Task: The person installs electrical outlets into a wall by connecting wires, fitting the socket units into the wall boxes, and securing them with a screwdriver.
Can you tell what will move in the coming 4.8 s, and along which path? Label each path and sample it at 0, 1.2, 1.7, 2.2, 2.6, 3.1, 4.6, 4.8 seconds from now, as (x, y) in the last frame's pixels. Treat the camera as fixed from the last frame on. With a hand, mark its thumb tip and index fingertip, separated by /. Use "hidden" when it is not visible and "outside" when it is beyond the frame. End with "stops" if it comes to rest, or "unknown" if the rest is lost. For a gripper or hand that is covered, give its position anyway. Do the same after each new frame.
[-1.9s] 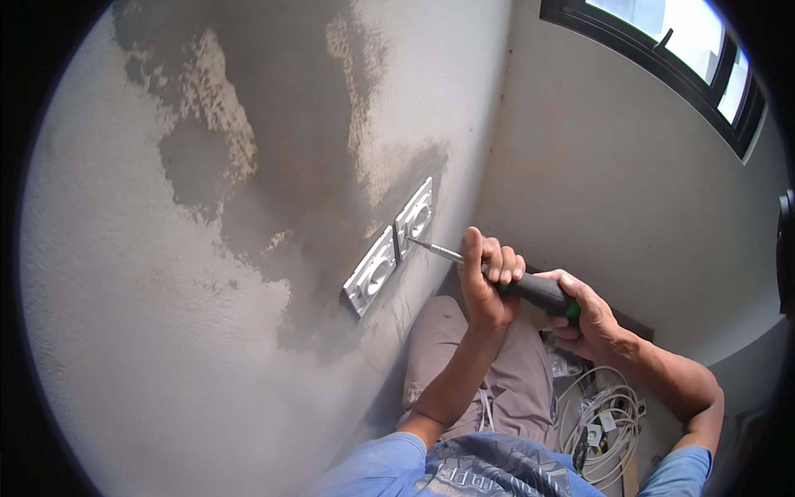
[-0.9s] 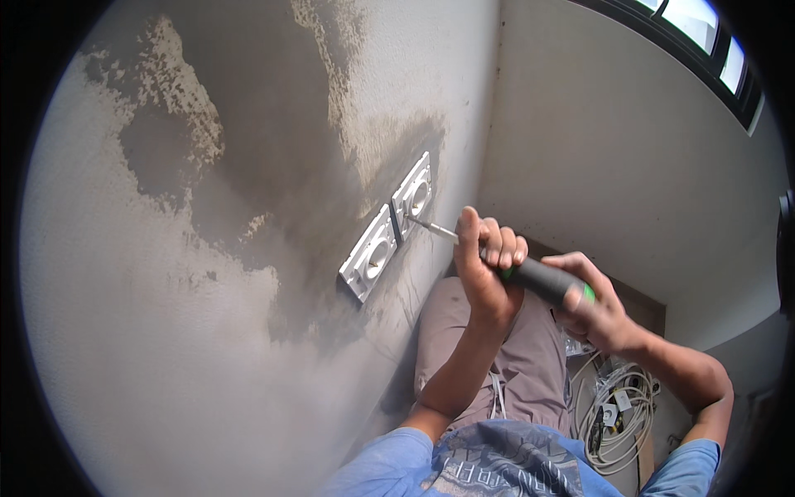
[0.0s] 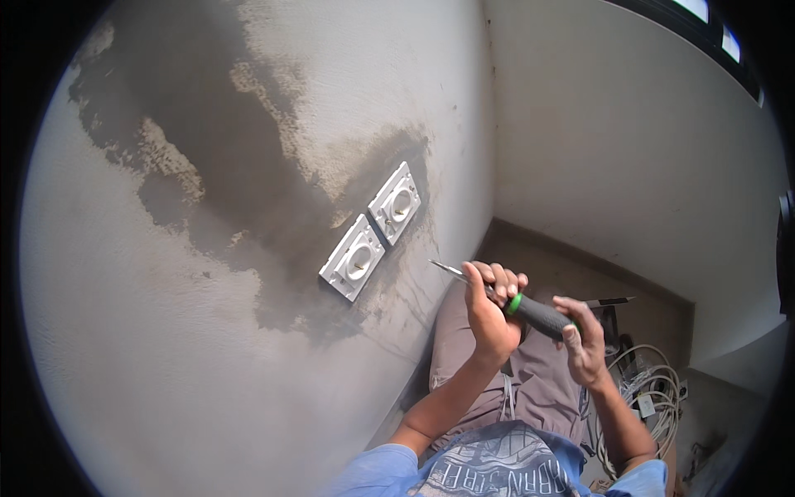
black and green screwdriver: (515, 304) hidden (526, 382) (526, 385) (520, 387) (519, 394) (507, 344) (457, 295)
green screwdriver end cap: hidden hidden (537, 367) (544, 364) (566, 347) (564, 363) (544, 400) hidden
metal screwdriver bit: (439, 265) hidden hidden hidden hidden hidden (527, 393) (551, 390)
left hand: (461, 265)/(488, 281) (509, 374)/(510, 393) (526, 379)/(526, 396) (522, 366)/(528, 399) (518, 364)/(526, 398) (527, 378)/(523, 404) (463, 284)/(479, 280) (420, 243)/(436, 237)
right hand: (563, 325)/(555, 303) (552, 371)/(547, 372) (564, 375)/(552, 350) (555, 370)/(545, 359) (566, 356)/(555, 346) (550, 372)/(542, 364) (531, 401)/(528, 402) (575, 415)/(570, 418)

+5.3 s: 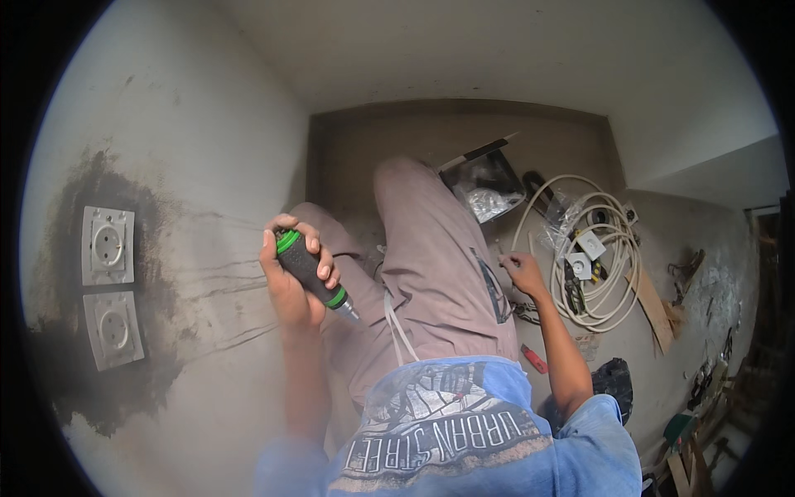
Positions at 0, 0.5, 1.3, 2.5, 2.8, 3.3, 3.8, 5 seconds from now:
black and green screwdriver: (323, 286) (351, 307) (281, 284) (312, 294) (309, 297) (344, 334) (343, 344) (384, 313)
green screwdriver end cap: hidden hidden (437, 281) (424, 292) (422, 294) (347, 262) (356, 298) hidden
metal screwdriver bit: hidden hidden (384, 277) (403, 295) (364, 334) hidden hidden hidden
left hand: (264, 232)/(291, 219) (351, 289)/(355, 260) (211, 280)/(223, 272) (242, 281)/(264, 274) (260, 264)/(277, 253) (335, 302)/(376, 288) (335, 305)/(388, 320) (403, 324)/(391, 308)
right hand: (497, 262)/(500, 267) (510, 254)/(516, 264) (406, 277)/(402, 273) (408, 298)/(418, 311) (421, 292)/(414, 284) (371, 265)/(334, 251) (367, 292)/(346, 293) (373, 297)/(369, 289)

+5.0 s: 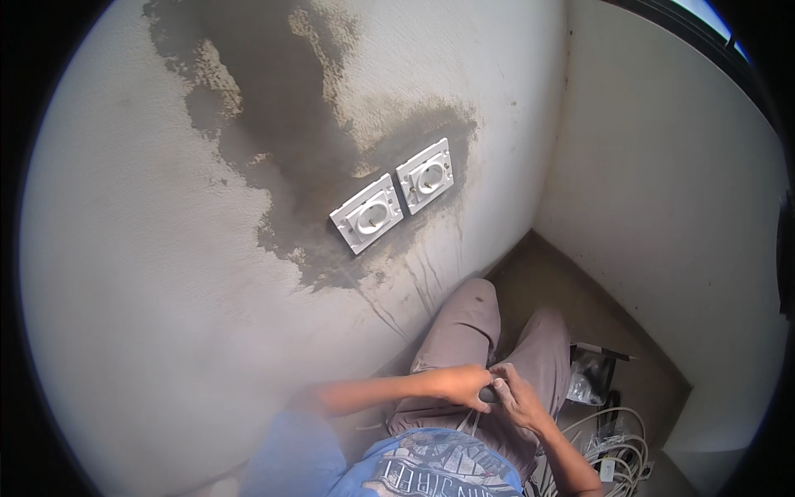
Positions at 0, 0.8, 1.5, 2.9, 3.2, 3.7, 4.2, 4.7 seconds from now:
black and green screwdriver: (488, 394) (496, 269) (498, 263) (505, 274) (498, 267) (503, 267) (496, 267) (497, 275)
green screwdriver end cap: hidden (546, 333) (551, 334) (564, 327) (562, 326) (558, 324) (559, 327) (560, 330)
left hand: (493, 410)/(491, 395) (442, 217)/(450, 198) (455, 227)/(479, 203) (477, 201)/(476, 247) (465, 197)/(466, 242) (460, 200)/(465, 244) (449, 200)/(459, 241) (453, 204)/(465, 243)
right hand: (497, 379)/(494, 373) (510, 317)/(526, 276) (522, 318)/(513, 271) (537, 319)/(533, 267) (525, 315)/(517, 267) (545, 291)/(532, 267) (540, 283)/(522, 273) (529, 324)/(529, 271)

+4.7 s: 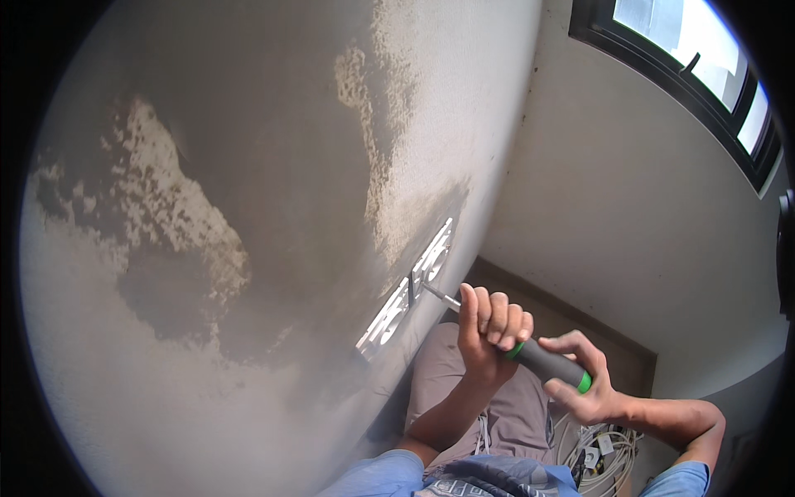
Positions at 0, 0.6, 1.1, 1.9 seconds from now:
black and green screwdriver: (517, 349) (518, 337) (517, 347) (526, 444)
left hand: (454, 284)/(479, 325) (452, 280)/(476, 320) (451, 280)/(473, 321) (550, 424)/(548, 415)
right hand: (553, 382)/(543, 338) (566, 345)/(540, 334) (545, 372)/(535, 340) (557, 417)/(551, 425)

